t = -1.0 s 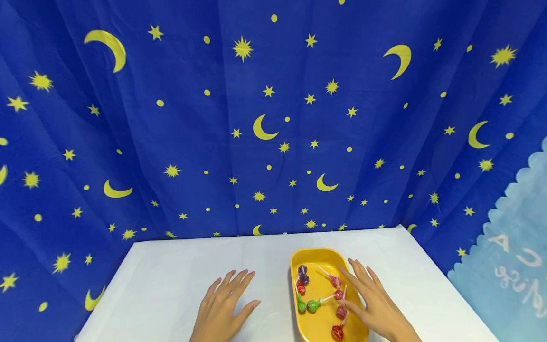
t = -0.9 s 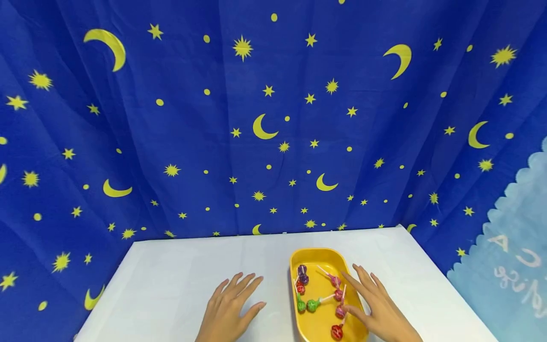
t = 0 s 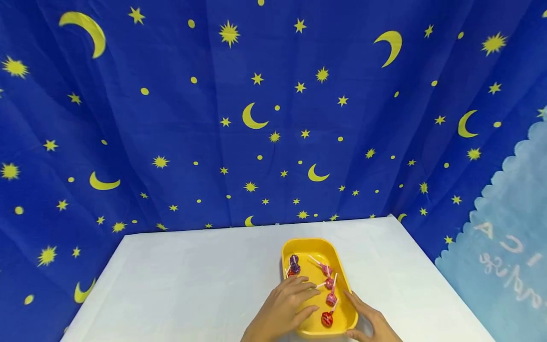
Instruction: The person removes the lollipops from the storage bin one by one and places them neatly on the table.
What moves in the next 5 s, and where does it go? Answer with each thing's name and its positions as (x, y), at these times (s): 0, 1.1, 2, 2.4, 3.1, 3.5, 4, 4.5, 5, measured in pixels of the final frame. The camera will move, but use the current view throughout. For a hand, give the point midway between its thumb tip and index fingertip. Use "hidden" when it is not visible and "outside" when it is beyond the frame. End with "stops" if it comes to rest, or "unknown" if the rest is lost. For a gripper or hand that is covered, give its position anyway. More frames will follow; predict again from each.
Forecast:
red lollipop: (327, 319) (329, 320) (323, 309) (314, 300) (282, 275) (261, 271) (227, 271) (209, 275) (202, 278)
left hand: (318, 301) (328, 323) (319, 317) (314, 302) (283, 275) (261, 273) (227, 273) (210, 278) (202, 281)

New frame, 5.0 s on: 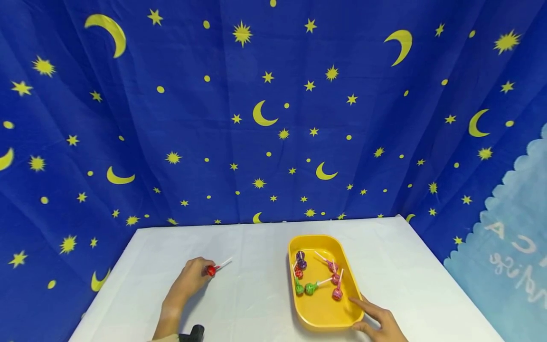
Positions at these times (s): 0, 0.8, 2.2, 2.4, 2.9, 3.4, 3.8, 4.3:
left hand: (211, 274) (211, 273) (238, 259) (249, 257) (308, 272) (323, 284) (319, 291) (314, 291)

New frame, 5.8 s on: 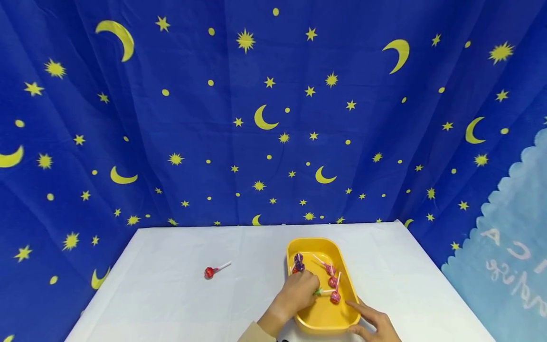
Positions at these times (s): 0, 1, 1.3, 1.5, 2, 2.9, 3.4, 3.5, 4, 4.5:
green lollipop: (316, 293) (312, 283) (304, 280) (301, 276) (286, 270) (243, 276) (216, 278) (213, 280) (203, 285) (202, 286)
left hand: (311, 297) (314, 290) (309, 284) (306, 278) (291, 271) (247, 279) (219, 281) (216, 283) (206, 290) (206, 291)

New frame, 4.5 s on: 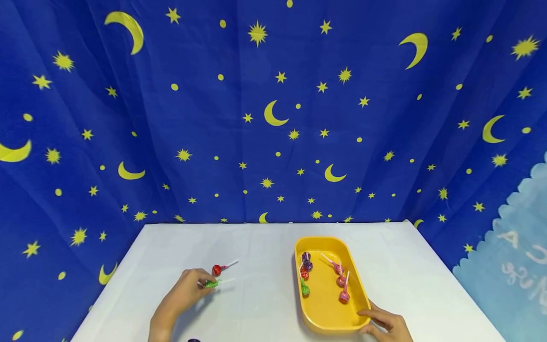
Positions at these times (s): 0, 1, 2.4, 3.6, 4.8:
left hand: (214, 289) (215, 294) (217, 289) (265, 294) (333, 294)

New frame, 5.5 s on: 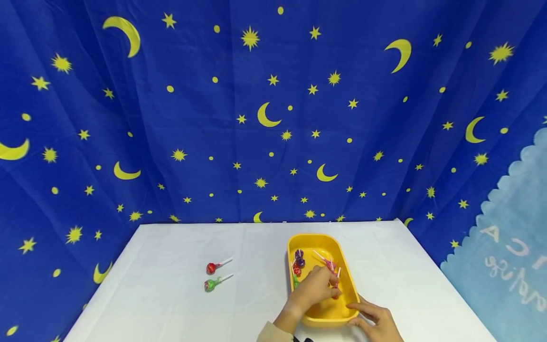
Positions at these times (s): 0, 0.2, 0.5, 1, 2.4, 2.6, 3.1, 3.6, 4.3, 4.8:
pink lollipop: (336, 291) (336, 290) (336, 289) (338, 290) (329, 286) (327, 285) (317, 276) (308, 274) (273, 269) (237, 276)
left hand: (338, 295) (339, 295) (340, 294) (339, 301) (331, 289) (329, 289) (322, 280) (312, 277) (276, 272) (241, 281)

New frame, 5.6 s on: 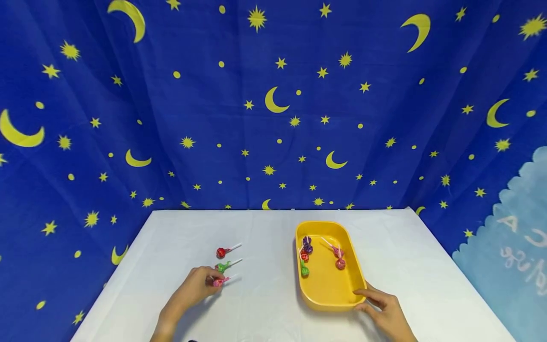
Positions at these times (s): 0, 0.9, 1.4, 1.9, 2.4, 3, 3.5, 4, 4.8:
left hand: (220, 287) (222, 291) (223, 290) (218, 286) (214, 281) (236, 267) (271, 269) (294, 273) (313, 279)

